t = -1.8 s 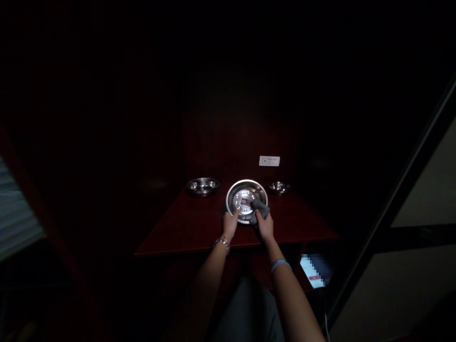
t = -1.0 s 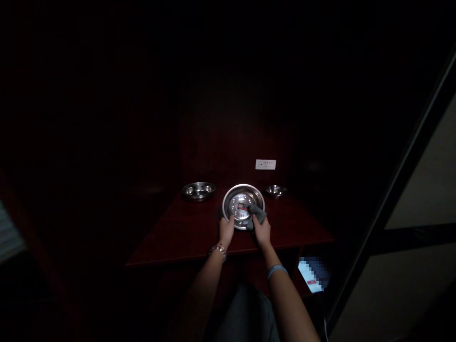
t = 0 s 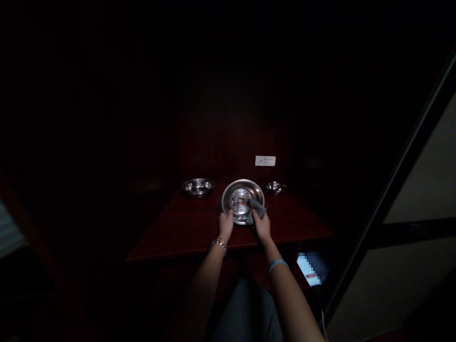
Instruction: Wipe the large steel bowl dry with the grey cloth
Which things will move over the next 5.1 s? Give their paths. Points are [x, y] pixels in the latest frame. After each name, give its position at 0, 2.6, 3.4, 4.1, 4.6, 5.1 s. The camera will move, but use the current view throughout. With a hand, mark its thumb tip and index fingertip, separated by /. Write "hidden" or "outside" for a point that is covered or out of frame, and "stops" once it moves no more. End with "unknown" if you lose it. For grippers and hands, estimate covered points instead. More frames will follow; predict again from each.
left hand: [233, 211]/[235, 211] [236, 209]/[236, 208] [235, 210]/[236, 209] [235, 208]/[232, 202] [249, 213]/[244, 204] [241, 212]/[240, 206]

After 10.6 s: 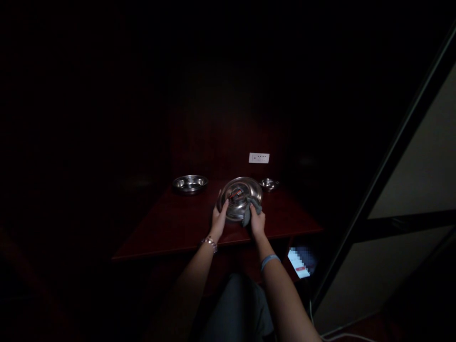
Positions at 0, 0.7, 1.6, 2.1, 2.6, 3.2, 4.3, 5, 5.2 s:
left hand: [229, 202]/[225, 195] [235, 204]/[237, 203] [233, 210]/[234, 206] [227, 202]/[226, 200] [241, 214]/[241, 208] [225, 205]/[226, 203] [232, 204]/[232, 201] [224, 199]/[225, 197] [226, 200]/[227, 199]
right hand: [252, 205]/[250, 203] [249, 205]/[247, 204] [247, 207]/[245, 205] [252, 207]/[250, 204] [252, 205]/[250, 204] [243, 209]/[241, 210] [242, 207]/[240, 210] [249, 205]/[249, 205] [248, 206]/[248, 205]

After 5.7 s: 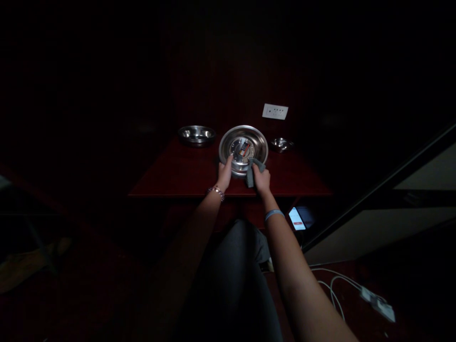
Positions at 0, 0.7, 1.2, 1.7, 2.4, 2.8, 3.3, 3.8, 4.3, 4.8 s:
left hand: [233, 154]/[233, 153] [232, 156]/[233, 155] [232, 156]/[232, 156] [232, 157]/[233, 155] [233, 157]/[234, 157] [231, 157]/[231, 157] [236, 159]/[234, 154] [242, 163]/[241, 161] [236, 160]/[232, 153] [238, 161]/[236, 155]
right hand: [253, 164]/[251, 166] [253, 164]/[250, 167] [253, 164]/[251, 168] [253, 164]/[250, 167] [258, 163]/[257, 163] [257, 164]/[256, 165] [260, 163]/[258, 163] [262, 162]/[259, 162] [253, 164]/[251, 167] [252, 164]/[250, 166]

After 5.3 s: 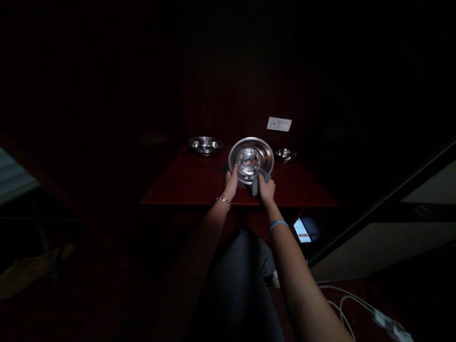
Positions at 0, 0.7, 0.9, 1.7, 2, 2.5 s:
left hand: [237, 165]/[239, 164] [245, 170]/[241, 165] [244, 171]/[241, 166] [237, 166]/[240, 166] [239, 166]/[241, 165] [240, 170]/[241, 167]

